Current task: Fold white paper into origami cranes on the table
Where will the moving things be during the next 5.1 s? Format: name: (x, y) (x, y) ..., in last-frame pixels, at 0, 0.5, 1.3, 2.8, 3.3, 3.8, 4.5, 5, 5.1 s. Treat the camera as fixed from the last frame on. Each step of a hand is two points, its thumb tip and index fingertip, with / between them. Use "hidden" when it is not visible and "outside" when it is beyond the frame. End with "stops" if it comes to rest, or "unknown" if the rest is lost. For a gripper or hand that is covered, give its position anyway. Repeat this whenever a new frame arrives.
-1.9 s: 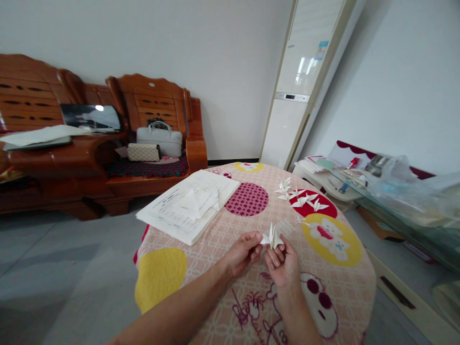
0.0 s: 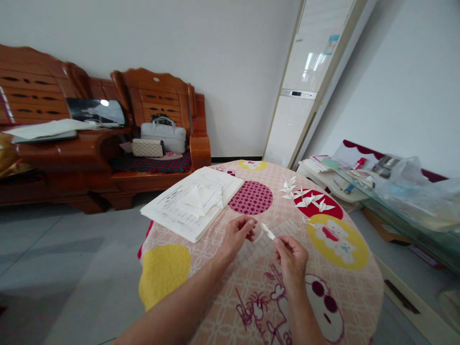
white paper origami crane: (268, 232) (261, 235) (264, 239) (260, 240) (261, 240) (263, 244) (277, 238) stops
left hand: (254, 221)/(257, 225) (260, 228)/(259, 233) (259, 233)/(264, 234) (261, 238)/(262, 236) (260, 237)/(262, 237) (261, 239)/(266, 241) (267, 241)/(269, 246) (267, 242)/(272, 242) (266, 241)/(272, 241)
right hand: (276, 238)/(275, 243) (271, 241)/(270, 247) (275, 240)/(276, 250) (265, 248)/(259, 246) (265, 246)/(262, 244) (271, 239)/(271, 248) (283, 236)/(283, 245) (282, 236)/(279, 244) (282, 235)/(279, 244)

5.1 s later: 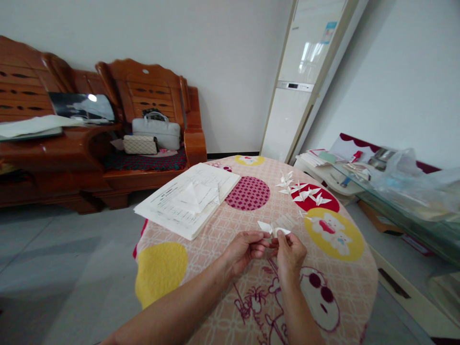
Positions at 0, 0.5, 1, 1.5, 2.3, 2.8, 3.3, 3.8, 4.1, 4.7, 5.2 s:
white paper origami crane: (274, 231) (272, 230) (269, 234) (264, 235) (266, 232) (268, 231) (263, 235) (265, 239) (264, 241) (267, 235) (269, 233)
left hand: (264, 236)/(269, 236) (263, 235)/(269, 237) (254, 219)/(253, 226) (259, 227)/(257, 239) (263, 230)/(260, 242) (266, 233)/(263, 241) (261, 227)/(257, 236) (263, 231)/(258, 240) (264, 232)/(254, 241) (261, 229)/(258, 238) (261, 230)/(258, 236)
right hand: (279, 230)/(276, 238) (278, 230)/(275, 238) (275, 230)/(275, 239) (270, 231)/(271, 239) (269, 232)/(269, 244) (271, 231)/(271, 244) (268, 232)/(267, 246) (270, 232)/(271, 245) (267, 233)/(268, 245) (271, 233)/(272, 243) (273, 230)/(274, 242)

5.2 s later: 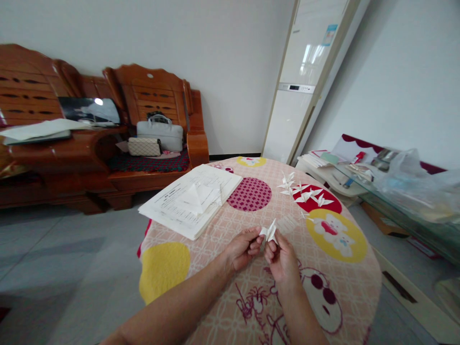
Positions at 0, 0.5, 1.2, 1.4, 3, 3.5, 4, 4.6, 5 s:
white paper origami crane: (270, 233) (269, 231) (272, 231) (270, 231) (299, 203) stops
right hand: (274, 231)/(275, 242) (274, 233)/(276, 246) (282, 230)/(279, 244) (282, 230)/(279, 245) (305, 204)/(309, 209) (304, 202)/(310, 207) (310, 203)/(313, 209) (275, 239)/(271, 251) unknown

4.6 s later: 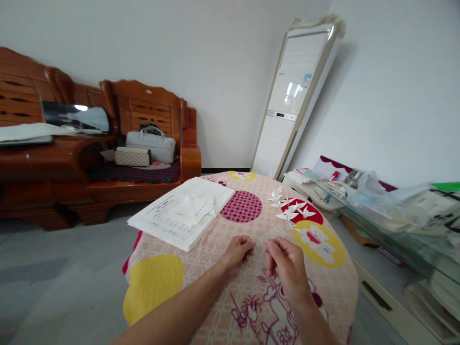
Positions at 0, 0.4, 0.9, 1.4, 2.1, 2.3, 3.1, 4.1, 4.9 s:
white paper origami crane: (288, 216) (288, 216) (288, 216) (287, 216) (277, 217) (278, 217) (283, 221) stops
left hand: (256, 242)/(252, 251) (258, 246)/(254, 255) (274, 231)/(280, 228) (278, 230)/(283, 228) (273, 213)/(273, 219) (275, 214)/(273, 219) (279, 216)/(278, 223) stops

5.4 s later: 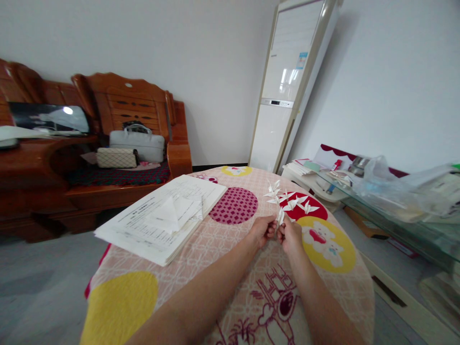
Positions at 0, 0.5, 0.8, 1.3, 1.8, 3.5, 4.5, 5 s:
left hand: (276, 216)/(275, 223) (277, 217)/(275, 223) (277, 216)/(274, 223) (273, 216)/(270, 220) (275, 214)/(270, 218) (268, 211)/(267, 216) (270, 216)/(272, 215) (269, 226)/(270, 225)
right hand: (282, 212)/(286, 226) (281, 213)/(286, 227) (280, 213)/(286, 226) (282, 215)/(286, 225) (286, 213)/(291, 228) (289, 216)/(290, 214) (286, 221)/(284, 221) (284, 220)/(282, 224)

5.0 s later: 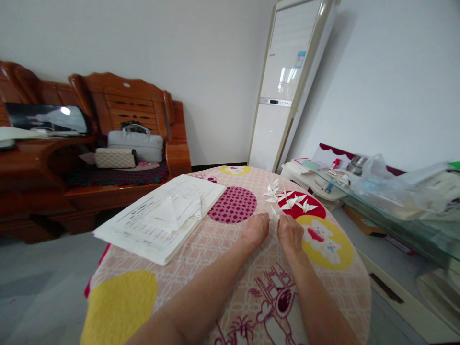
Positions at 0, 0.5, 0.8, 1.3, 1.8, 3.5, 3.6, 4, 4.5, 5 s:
white paper origami crane: (275, 217) (272, 216) (271, 216) (272, 215) (279, 210) (287, 211) stops
left hand: (268, 224)/(269, 224) (269, 219)/(272, 219) (267, 219)/(271, 218) (267, 220)/(271, 222) (256, 207)/(263, 209) (266, 213)/(264, 210) (266, 213)/(264, 210) (266, 221)/(266, 217) (233, 235)/(239, 234) (186, 222)/(186, 213)
right hand: (283, 219)/(281, 223) (278, 220)/(276, 226) (278, 219)/(276, 226) (279, 219)/(278, 225) (282, 216)/(282, 218) (292, 205)/(293, 203) unknown

